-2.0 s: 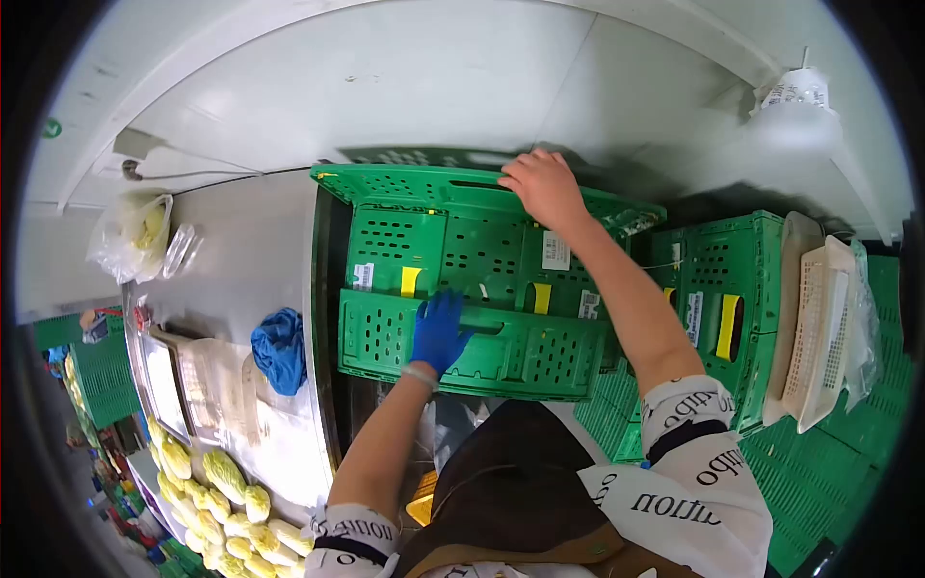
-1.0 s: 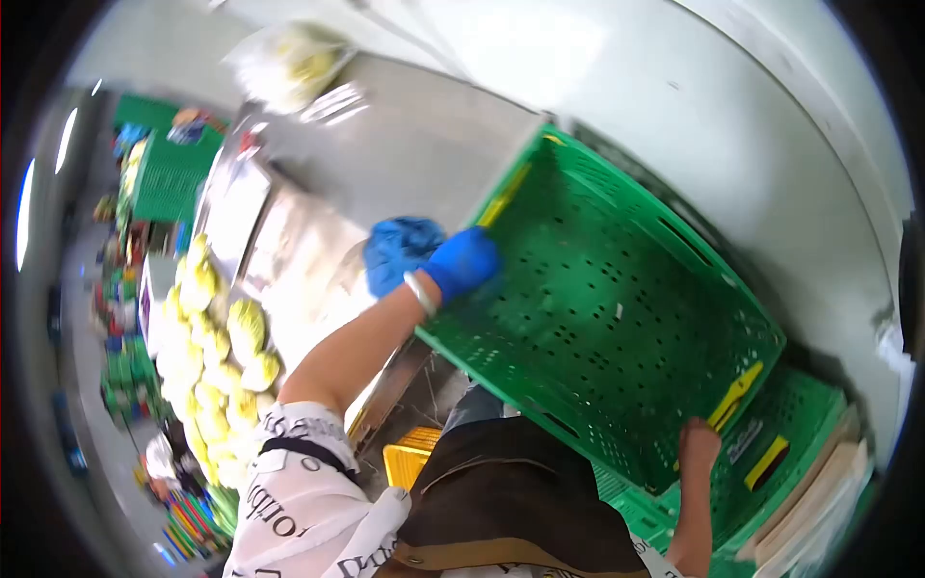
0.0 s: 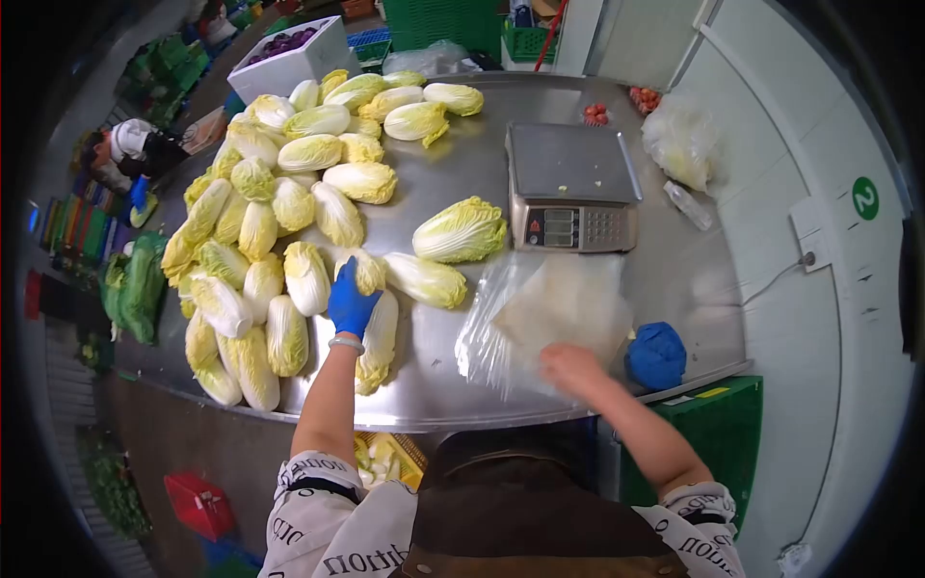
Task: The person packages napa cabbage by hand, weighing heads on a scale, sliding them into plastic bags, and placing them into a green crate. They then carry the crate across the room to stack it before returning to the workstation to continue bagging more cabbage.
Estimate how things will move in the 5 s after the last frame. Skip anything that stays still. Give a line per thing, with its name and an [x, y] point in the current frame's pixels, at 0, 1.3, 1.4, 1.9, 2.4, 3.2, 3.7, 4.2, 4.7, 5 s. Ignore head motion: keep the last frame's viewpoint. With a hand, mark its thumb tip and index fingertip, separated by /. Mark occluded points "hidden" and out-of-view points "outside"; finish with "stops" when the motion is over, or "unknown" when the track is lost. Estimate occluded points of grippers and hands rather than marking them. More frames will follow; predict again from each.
translucent plastic wrapping sheet: [564, 311] [537, 311] [537, 311] [537, 311] [537, 311] [529, 333] [637, 416] [589, 429] [587, 387] [570, 377]
pale napa cabbage: [361, 273] [587, 172] [587, 181] [572, 186] [557, 309] [522, 348] [632, 437] [573, 445] [573, 399] [555, 390]
large green napa cabbage: [460, 231] [460, 231] [468, 228] [494, 133] [544, 153] stops
clear plastic bag: hidden hidden hidden hidden hidden [557, 292] [551, 322] [567, 324] [601, 314] [586, 335]
left hand: [378, 291]/[350, 254] [449, 254]/[441, 203] [452, 251]/[444, 202] [510, 148]/[494, 136] [515, 187]/[504, 171] [526, 342]/[516, 335] [553, 378]/[555, 374] [567, 358]/[569, 356] [603, 357]/[611, 349] [594, 315]/[582, 293]
right hand: [547, 373]/[548, 365] [584, 186]/[594, 151] [586, 197]/[595, 158] [584, 188]/[605, 156] [596, 294]/[598, 264] [528, 332]/[544, 312] [656, 415]/[641, 397] [615, 415]/[598, 407] [622, 369]/[601, 371] [609, 362]/[599, 351]

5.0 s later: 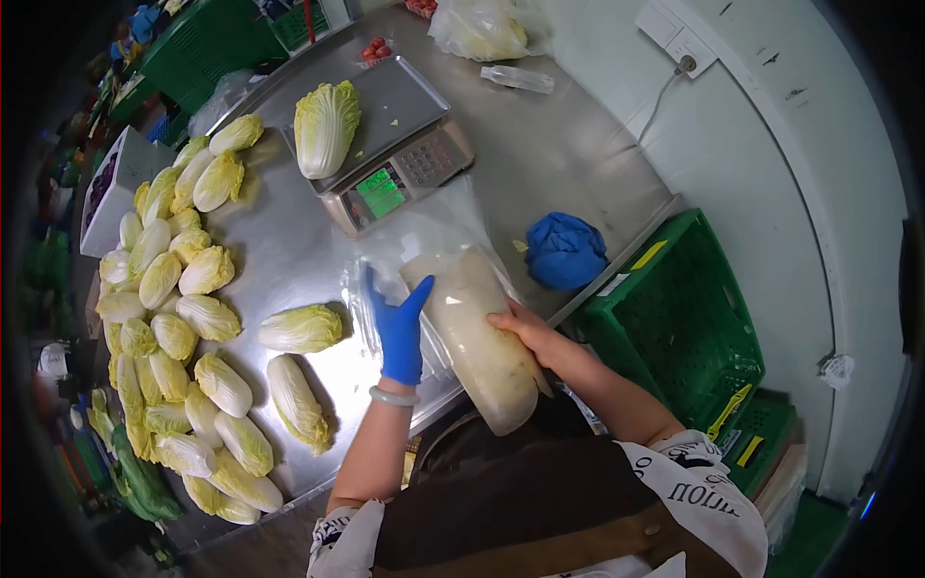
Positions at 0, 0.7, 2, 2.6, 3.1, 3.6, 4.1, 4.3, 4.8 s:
translucent plastic wrapping sheet: [474, 335] [446, 357] [505, 177] stops
pale napa cabbage: [480, 344] [436, 367] [426, 385] [461, 403] [461, 401] [463, 402] [460, 406] [457, 405] [449, 400]
clear plastic bag: [451, 296] [433, 359] [428, 393] [469, 413] [472, 413] [474, 415] [474, 423] [467, 419] [452, 401]
left hand: [427, 287]/[407, 268] [429, 406]/[450, 402] [402, 444]/[417, 433] [467, 471]/[473, 463] [463, 468]/[467, 461] [466, 469]/[468, 453] [442, 474]/[445, 448] [454, 479]/[462, 464] [416, 422]/[425, 420]
right hand: [487, 315]/[481, 300] [457, 400]/[457, 361] [489, 383]/[481, 378] [480, 477]/[477, 474] [479, 485]/[479, 479] [486, 488]/[485, 481] [560, 428]/[545, 413] [525, 430]/[520, 423] [499, 390]/[506, 387]

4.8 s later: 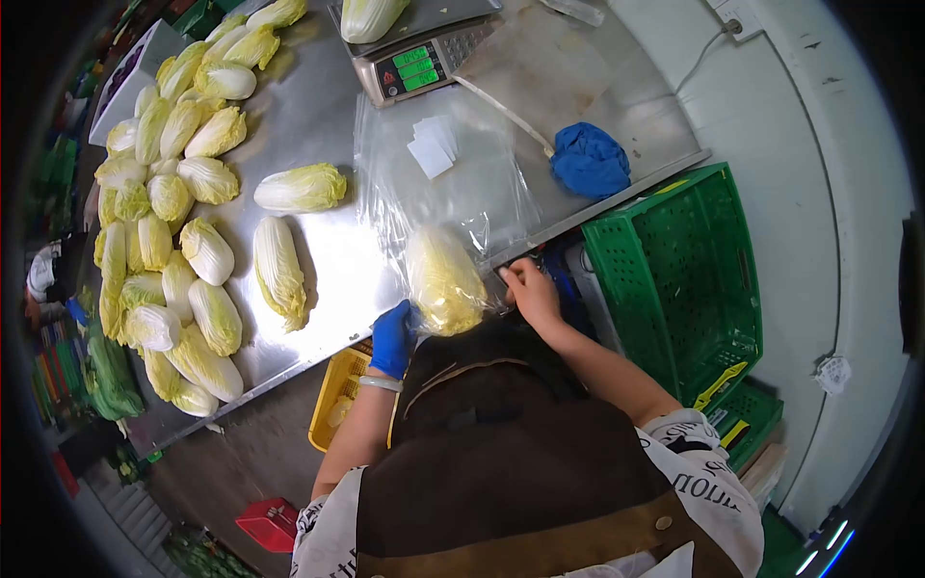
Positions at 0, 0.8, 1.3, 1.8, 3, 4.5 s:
translucent plastic wrapping sheet: [535, 75] [535, 75] [535, 75] [517, 85] [432, 183] [558, 260]
pale napa cabbage: [444, 282] [536, 196] [706, 228] [669, 221] stops
large green napa cabbage: [373, 16] [373, 16] [373, 16] [373, 16] [384, 200] [565, 265]
clear plastic bag: [447, 285] [536, 198] [704, 227] [669, 222] stops
left hand: [403, 303]/[414, 303] [523, 196]/[506, 163] [547, 137]/[540, 155] [463, 121]/[473, 116] [352, 230]/[353, 204] [450, 218]/[453, 212]
right hand: [502, 276]/[509, 277] [624, 206]/[584, 194] [709, 235]/[708, 231] [697, 194]/[699, 196] [425, 170]/[365, 156] [572, 213]/[551, 220]

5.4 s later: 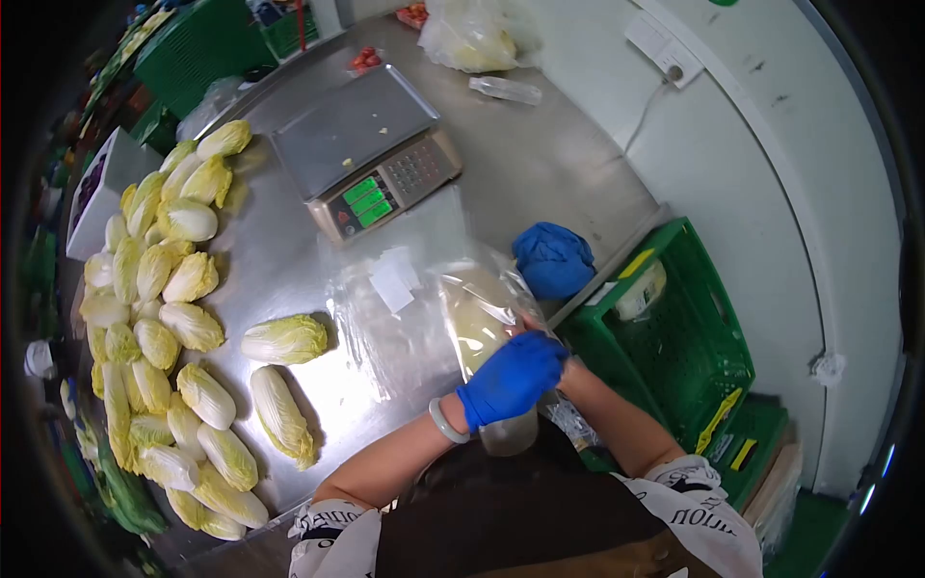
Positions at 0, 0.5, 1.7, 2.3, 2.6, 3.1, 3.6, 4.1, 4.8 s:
translucent plastic wrapping sheet: [488, 347] [453, 371] [479, 252] stops
large green napa cabbage: [488, 344] [452, 375] [422, 389] [440, 423] [439, 428] [431, 433] [431, 428] [410, 431] [449, 364]
clear plastic bag: [484, 318] [457, 365] [423, 389] [452, 430] [454, 435] [447, 448] [434, 430] [411, 430] [449, 363]
left hand: [550, 378]/[556, 366] [431, 406]/[458, 406] [368, 409]/[401, 417] [461, 492]/[460, 478] [449, 487]/[452, 477] [433, 496]/[421, 483] [395, 465]/[413, 461] [411, 439]/[422, 442] [452, 398]/[423, 356]
right hand: [520, 330]/[505, 325] [460, 394]/[472, 347] [459, 363]/[454, 353] [481, 501]/[478, 496] [492, 518]/[490, 510] [527, 449]/[502, 450] [469, 397]/[484, 413] [454, 456]/[415, 455] [503, 378]/[487, 344]

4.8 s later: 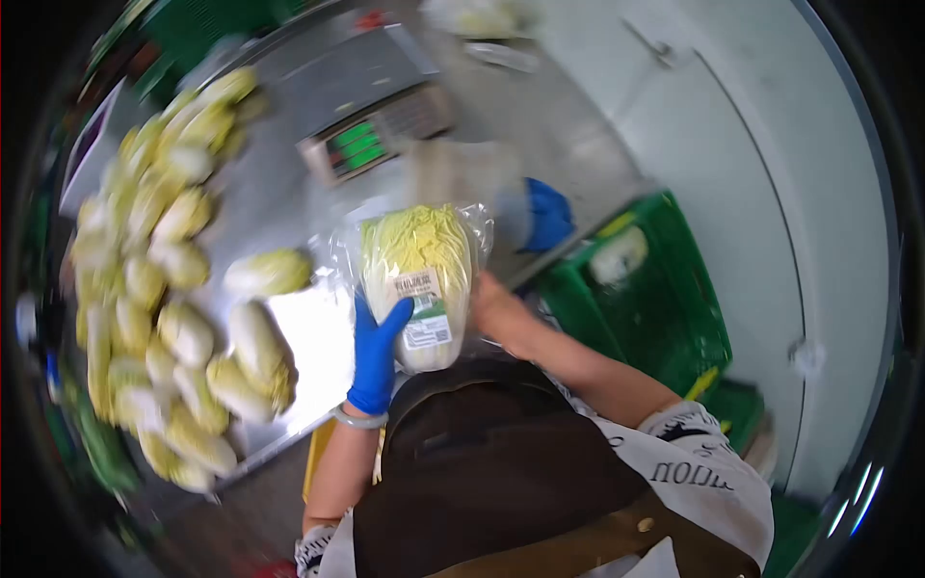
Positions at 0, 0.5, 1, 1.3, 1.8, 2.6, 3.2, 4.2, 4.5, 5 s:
translucent plastic wrapping sheet: [465, 188] [465, 188] [465, 188] [457, 197] [385, 221] [420, 252] [420, 252] [413, 251] [459, 254] [493, 327]
large green napa cabbage: [418, 282] [654, 298] [628, 284] stops
pale napa cabbage: [185, 334] [185, 334] [185, 334] [182, 334] [192, 320] [349, 77] [369, 84] [408, 240] [457, 249] [491, 320]
yellowish napa cabbage: [149, 208] [149, 208] [149, 208] [149, 208] [149, 208] [164, 212] [266, 96] [323, 98] stops
clear plastic bag: [418, 282] [654, 298] [628, 285] stops
clear plastic bag: hidden hidden hidden hidden hidden hidden hidden hidden [368, 223] [383, 235]
left hand: [416, 307]/[394, 270] [426, 303]/[424, 296] [300, 327]/[280, 322] [198, 337]/[176, 360] [182, 340]/[188, 329] [141, 199]/[150, 208] [243, 91]/[244, 81] [390, 238]/[374, 230] [441, 274]/[423, 235] [397, 271]/[400, 268]
right hand: [468, 295]/[456, 269] [664, 298]/[653, 292] [607, 212]/[609, 213] [400, 214]/[422, 223] [266, 300]/[251, 280] [333, 89]/[345, 45] [354, 70]/[370, 60] [414, 224]/[428, 217] [459, 224]/[463, 218] [501, 298]/[489, 278]

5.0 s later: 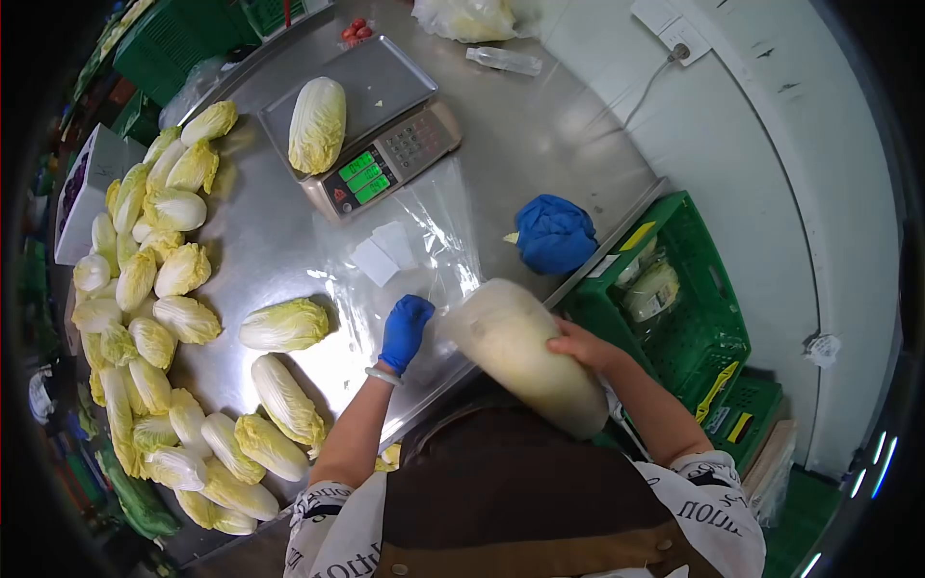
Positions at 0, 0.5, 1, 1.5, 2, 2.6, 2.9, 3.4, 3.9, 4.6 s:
translucent plastic wrapping sheet: [528, 357] [487, 344] [444, 344] [438, 344] [468, 170] [467, 193] stops
pale napa cabbage: [532, 361] [490, 342] [448, 352] [412, 375] [395, 414] [438, 403] [443, 408] [442, 431] [428, 412] [442, 420]
clear plastic bag: [405, 275] [455, 297] [443, 333] [418, 354] [411, 376] [448, 392] [452, 395] [445, 405] stops
left hand: [426, 312]/[428, 308] [522, 335]/[530, 320] [436, 367]/[460, 363] [387, 387]/[409, 400] [365, 401]/[387, 410] [438, 447]/[451, 444] [456, 467]/[457, 461] [443, 469]/[448, 461] [428, 469]/[431, 454] [404, 438]/[416, 443]
right hand: [546, 347]/[526, 318] [494, 329]/[491, 302] [450, 370]/[469, 309] [427, 429]/[421, 396] [495, 337]/[473, 309] [521, 392]/[504, 387] [463, 468]/[460, 463] [459, 483]/[458, 475] [634, 452]/[633, 450] [481, 372]/[488, 388]

